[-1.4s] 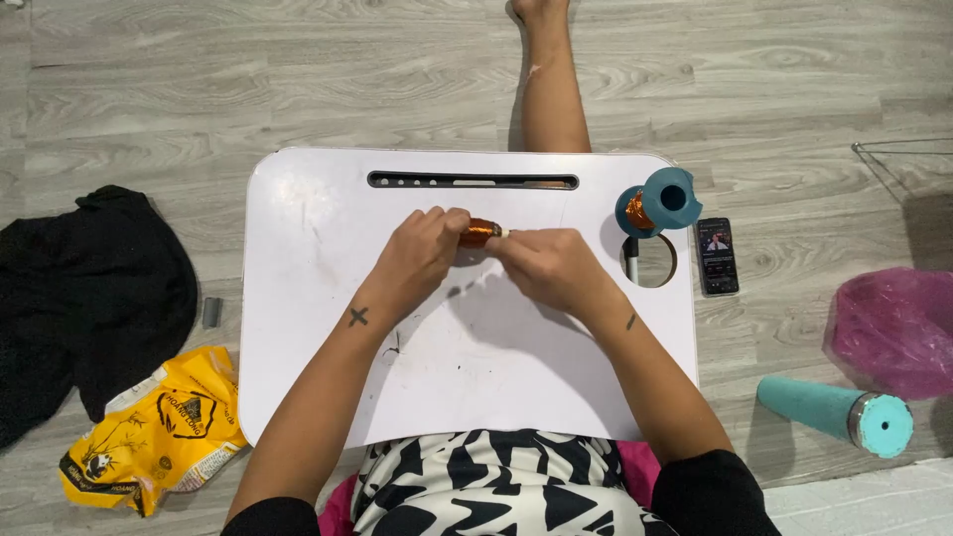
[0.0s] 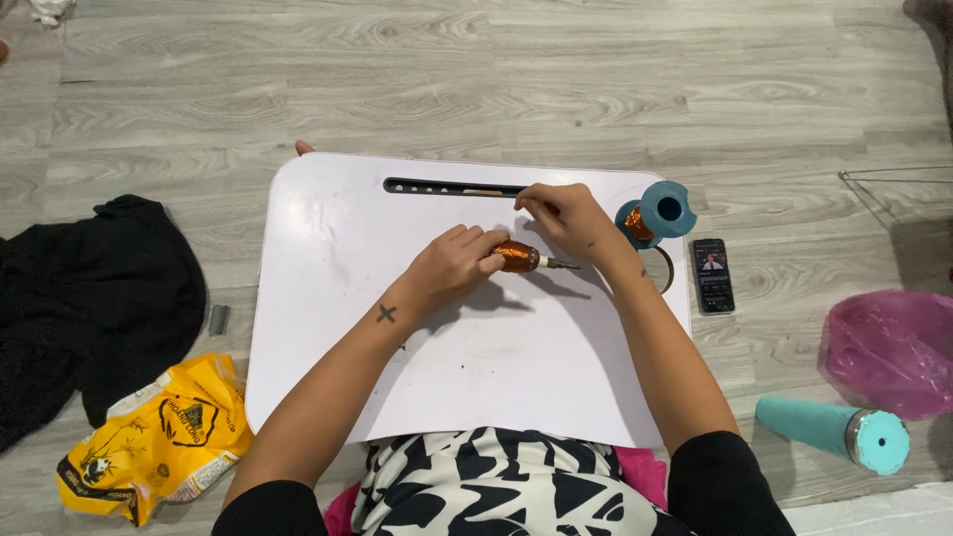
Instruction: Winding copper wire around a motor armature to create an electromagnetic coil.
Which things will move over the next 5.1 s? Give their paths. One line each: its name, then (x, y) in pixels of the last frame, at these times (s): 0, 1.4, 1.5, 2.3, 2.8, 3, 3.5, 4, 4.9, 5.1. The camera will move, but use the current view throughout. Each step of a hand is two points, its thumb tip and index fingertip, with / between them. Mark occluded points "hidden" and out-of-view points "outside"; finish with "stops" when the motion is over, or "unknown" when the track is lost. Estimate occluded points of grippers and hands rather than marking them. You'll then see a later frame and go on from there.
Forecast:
copper-wound motor armature: (514, 256) (455, 204) (458, 205) (506, 254) (500, 248) (481, 224) (425, 168) (361, 139) (447, 180) (458, 191)
blue spool of copper wire: (654, 216) (592, 194) (574, 186) (550, 167) (550, 167) (550, 167) (559, 168) (619, 192) (665, 198) (665, 198)
left hand: (502, 250)/(503, 256) (460, 221)/(437, 195) (462, 222)/(444, 191) (490, 247)/(505, 242) (494, 248)/(502, 223) (486, 237)/(488, 201) (437, 185)/(432, 161) (377, 153)/(370, 137) (457, 203)/(453, 173) (466, 213)/(463, 183)
right hand: (528, 201)/(519, 203) (487, 236)/(482, 235) (484, 242)/(483, 240) (519, 225)/(507, 222) (521, 221)/(512, 216) (563, 182)/(552, 174) (548, 143)/(579, 190) (614, 161)/(641, 206) (533, 212)/(546, 171) (488, 223)/(489, 200)

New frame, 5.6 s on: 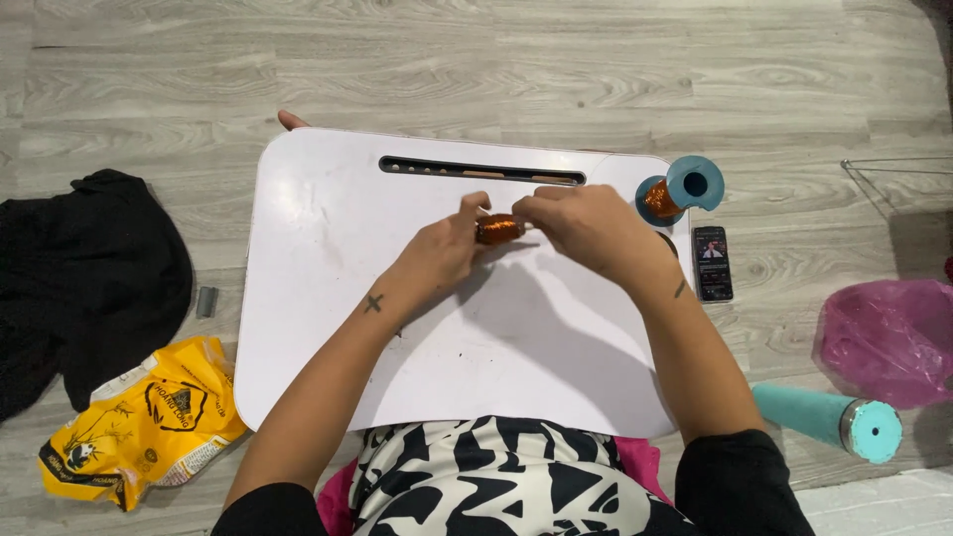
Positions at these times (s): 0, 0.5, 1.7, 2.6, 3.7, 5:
copper-wound motor armature: (499, 229) (466, 197) (470, 193) (468, 210) (463, 208) (446, 185)
blue spool of copper wire: (677, 191) (677, 191) (634, 214) (567, 227) (549, 262) (549, 262)
left hand: (486, 242)/(484, 208) (452, 202)/(453, 198) (467, 200)/(456, 191) (446, 210)/(452, 204) (465, 213)/(461, 184) (464, 197)/(450, 163)
right hand: (529, 212)/(519, 212) (505, 275)/(501, 273) (501, 252)/(500, 253) (488, 256)/(493, 262) (488, 187)/(481, 198) (519, 220)/(515, 214)

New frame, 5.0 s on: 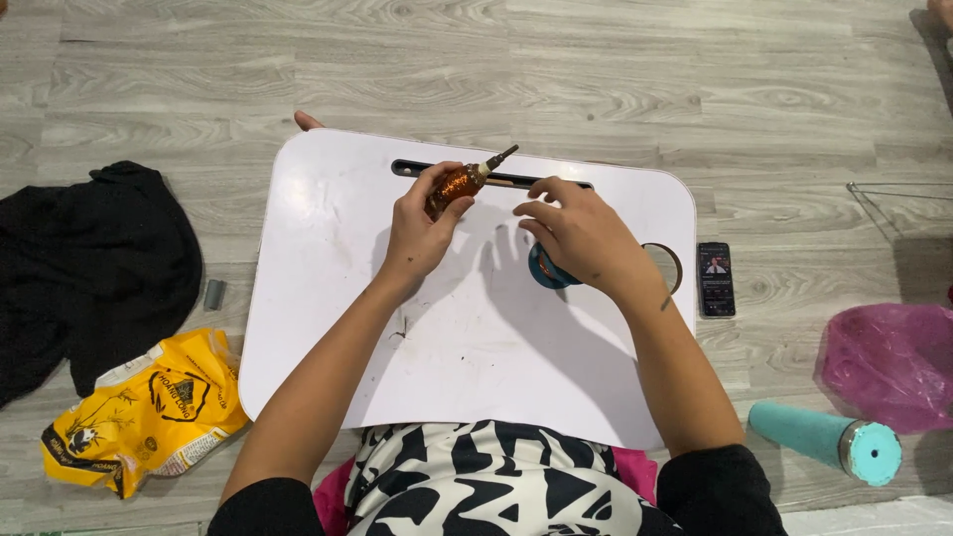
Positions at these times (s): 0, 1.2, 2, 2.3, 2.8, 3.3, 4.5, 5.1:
copper-wound motor armature: (457, 186) (161, 133) (464, 176) (475, 188) (467, 220) (510, 280) (518, 281) (504, 231)
blue spool of copper wire: (549, 266) (665, 218) (666, 207) stops
left hand: (475, 198)/(463, 165) (185, 127)/(145, 122) (482, 193)/(467, 149) (488, 207)/(476, 169) (470, 243)/(468, 198) (497, 298)/(498, 261) (509, 282)/(502, 278) (507, 249)/(502, 215)
right hand: (528, 223)/(523, 218) (663, 190)/(679, 242) (486, 227)/(497, 168) (505, 223)/(500, 214) (525, 259)/(514, 252) (527, 220)/(508, 218) (536, 242)/(525, 244) (523, 236)/(512, 234)

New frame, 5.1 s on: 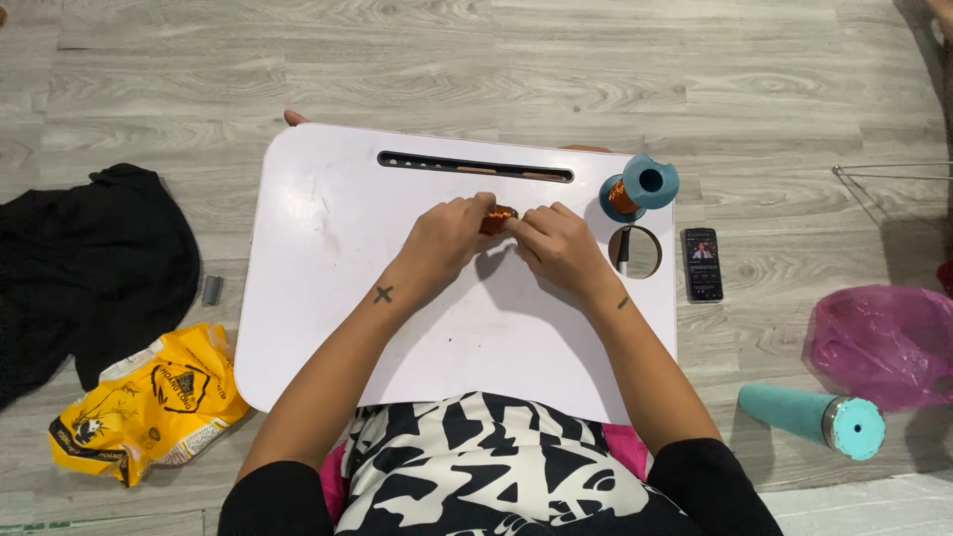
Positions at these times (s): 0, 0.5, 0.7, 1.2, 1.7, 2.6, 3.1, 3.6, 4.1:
copper-wound motor armature: (496, 220) (529, 266) (531, 266) (480, 197) (433, 167) (140, 111) (233, 129) (328, 146) (425, 165)
blue spool of copper wire: (637, 189) (637, 189) (637, 189) (637, 189) (618, 194) (619, 211) (619, 219) (627, 194) (640, 198)
left hand: (499, 238)/(493, 204) (518, 262)/(530, 252) (525, 264)/(535, 248) (498, 217)/(486, 183) (452, 179)/(436, 153) (167, 111)/(145, 94) unknown
right hand: (514, 225)/(504, 223) (540, 226)/(531, 223) (537, 229)/(530, 224) (562, 205)/(553, 186) (630, 180)/(625, 210) (634, 180)/(636, 220) (600, 209)/(630, 203) (608, 204)/(640, 195) (517, 233)/(536, 157)

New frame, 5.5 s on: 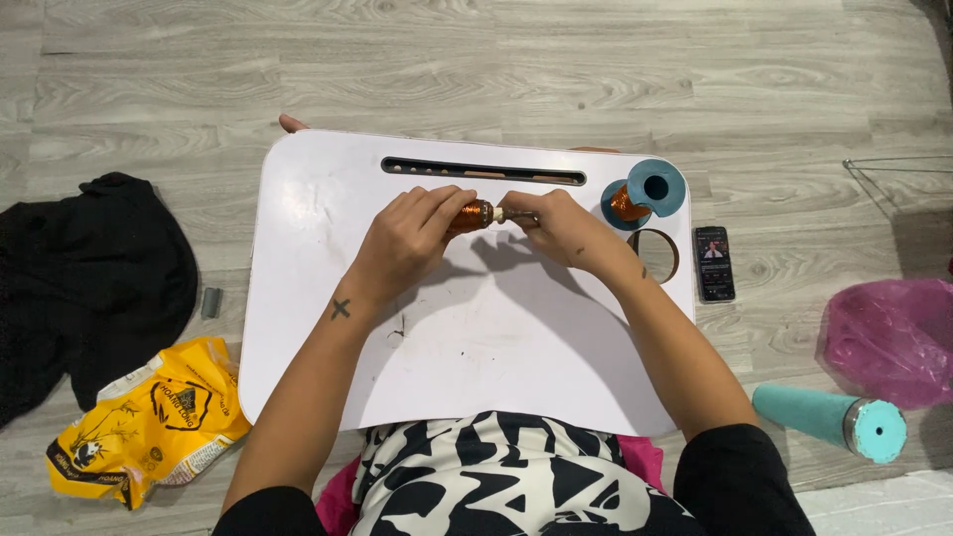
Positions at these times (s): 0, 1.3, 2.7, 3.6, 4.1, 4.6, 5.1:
copper-wound motor armature: (471, 216) (454, 196) (507, 250) (500, 246) (473, 218) (493, 241) (483, 223)
blue spool of copper wire: (642, 194) (642, 194) (642, 194) (642, 194) (603, 212) (606, 212) (583, 216)
left hand: (469, 221)/(473, 192) (453, 217)/(453, 173) (499, 250)/(498, 243) (493, 245)/(485, 245) (465, 220)/(471, 212) (492, 245)/(487, 217) (459, 252)/(480, 202)
right hand: (529, 217)/(504, 217) (493, 267)/(488, 269) (524, 174)/(507, 178) (508, 195)/(501, 206) (494, 230)/(489, 232) (518, 217)/(501, 217) (498, 240)/(491, 237)

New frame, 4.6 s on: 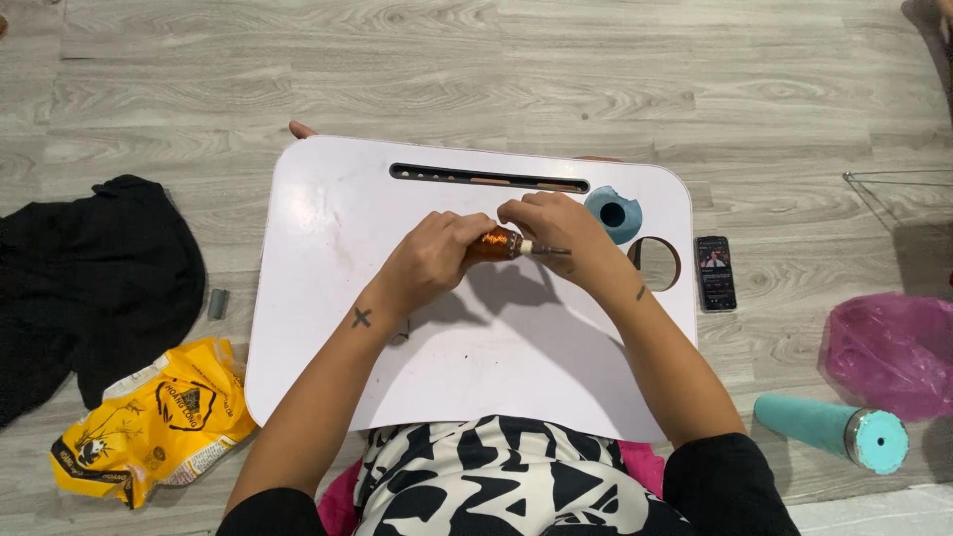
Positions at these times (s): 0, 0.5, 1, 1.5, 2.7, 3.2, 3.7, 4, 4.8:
copper-wound motor armature: (497, 244) (487, 227) (505, 254) (500, 248) (442, 187) (432, 181) (430, 177) (429, 177) (436, 186)
blue spool of copper wire: (609, 217) (586, 221) (568, 227) (545, 233) (545, 233) (545, 233) (545, 233) (545, 233) (554, 225)
left hand: (496, 249)/(491, 221) (463, 256)/(485, 207) (493, 250)/(505, 238) (494, 251)/(505, 226) (457, 206)/(447, 168) (445, 196)/(441, 163) (440, 192)/(437, 162) (441, 190)/(436, 163) (452, 201)/(452, 190)
right hand: (522, 221)/(505, 221) (502, 244)/(495, 241) (519, 205)/(510, 207) (519, 194)/(516, 194) unknown

